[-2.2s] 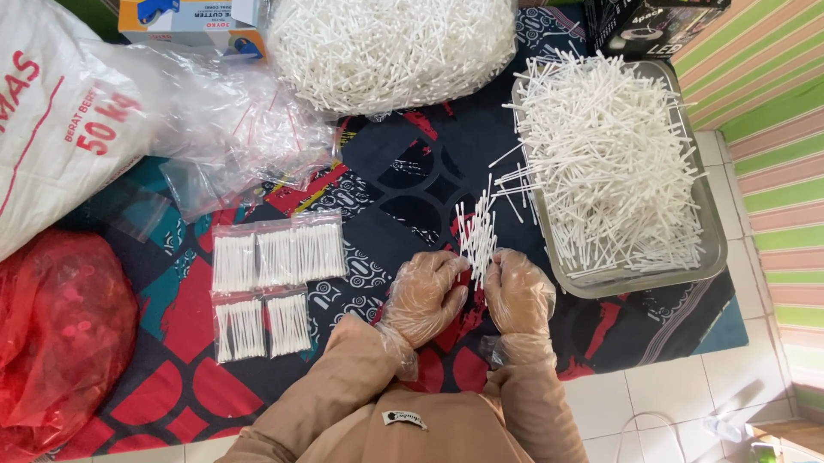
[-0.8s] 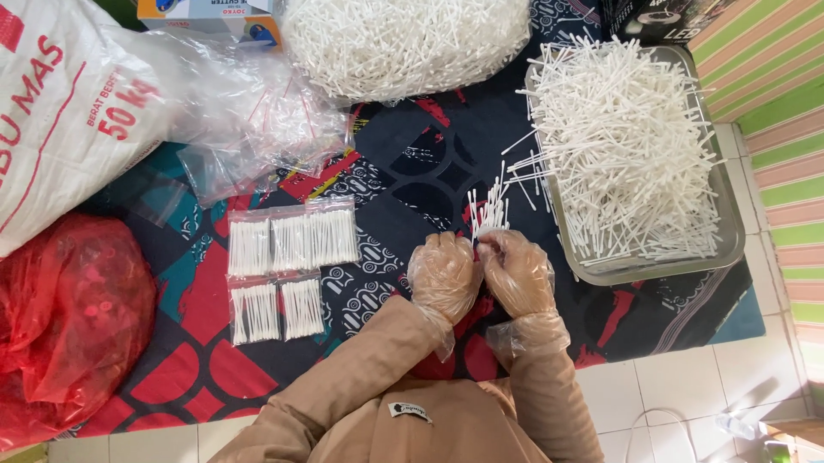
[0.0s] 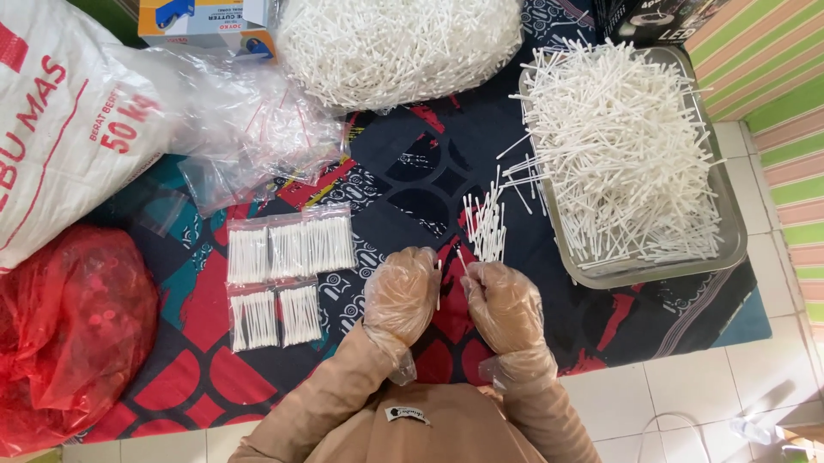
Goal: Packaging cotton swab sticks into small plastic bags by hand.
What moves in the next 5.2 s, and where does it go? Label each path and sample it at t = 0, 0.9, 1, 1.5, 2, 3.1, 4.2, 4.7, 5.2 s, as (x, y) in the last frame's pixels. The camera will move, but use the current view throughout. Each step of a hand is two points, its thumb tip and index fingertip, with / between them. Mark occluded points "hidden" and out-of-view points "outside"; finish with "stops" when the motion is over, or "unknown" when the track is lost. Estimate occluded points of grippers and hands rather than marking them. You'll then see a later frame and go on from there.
left hand: (441, 269)/(432, 268) (467, 229)/(461, 235) (467, 229)/(463, 236) (477, 246)/(472, 247) (434, 281)/(422, 288) (477, 230)/(467, 235) (442, 272)/(422, 290) (470, 229)/(468, 230) (457, 226)/(457, 233)
right hand: (463, 282)/(466, 279) (477, 247)/(485, 247) (477, 249)/(484, 248) (480, 253)/(486, 259) (457, 283)/(454, 267) (485, 233)/(493, 240) (454, 269)/(457, 266) (476, 249)/(479, 242) (476, 242)/(483, 244)

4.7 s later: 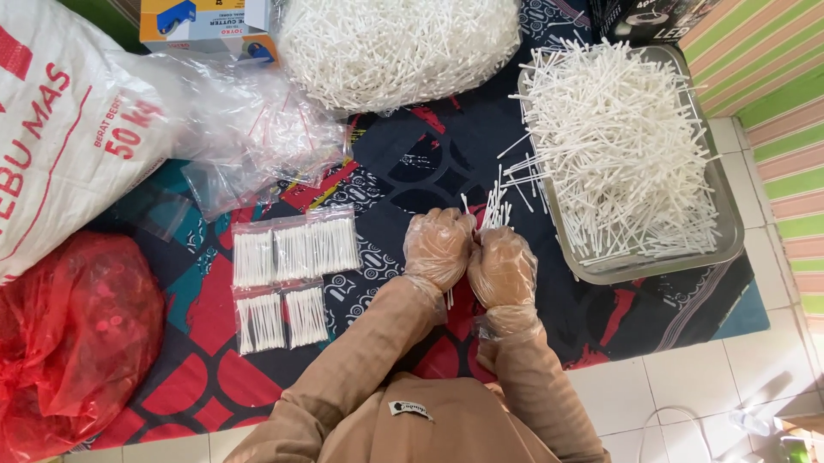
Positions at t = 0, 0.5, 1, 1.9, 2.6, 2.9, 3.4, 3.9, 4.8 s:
white cotton swab: hidden hidden hidden hidden (461, 211) (462, 214) (437, 248) (428, 275) hidden
left hand: (470, 233)/(468, 233) (457, 229)/(457, 237) (452, 235)/(453, 240) (421, 292)/(418, 285) (459, 230)/(456, 226) (465, 233)/(460, 234) (433, 259)/(425, 265) (429, 282)/(414, 293) (437, 265)/(427, 271)
right hand: (477, 251)/(479, 245) (476, 245)/(483, 247) (481, 249)/(485, 255) (455, 284)/(452, 273) (467, 228)/(477, 231) (469, 227)/(481, 237) (452, 283)/(458, 271) (430, 320)/(452, 258) (463, 282)/(463, 256)

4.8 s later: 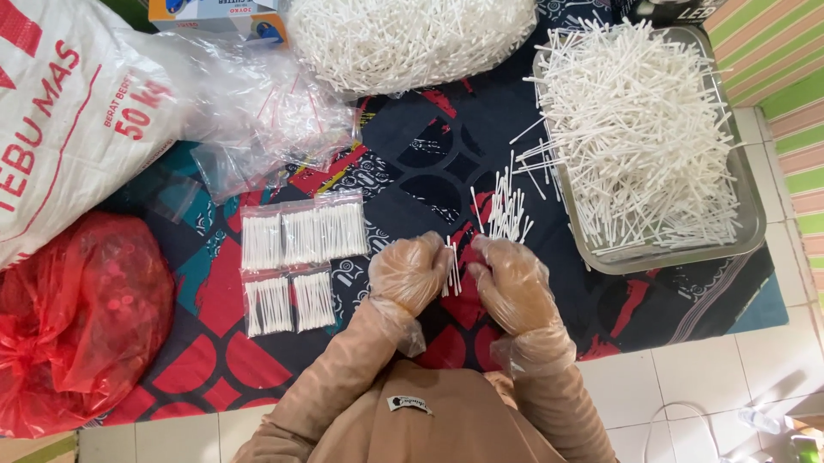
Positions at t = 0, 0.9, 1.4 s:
white cotton swab: (478, 211) (467, 232) (460, 245)
left hand: (445, 253)/(435, 259) (469, 237)/(464, 230) (453, 253)/(452, 253)
right hand: (471, 271)/(472, 244) (477, 240)/(472, 244) (470, 250)/(470, 231)

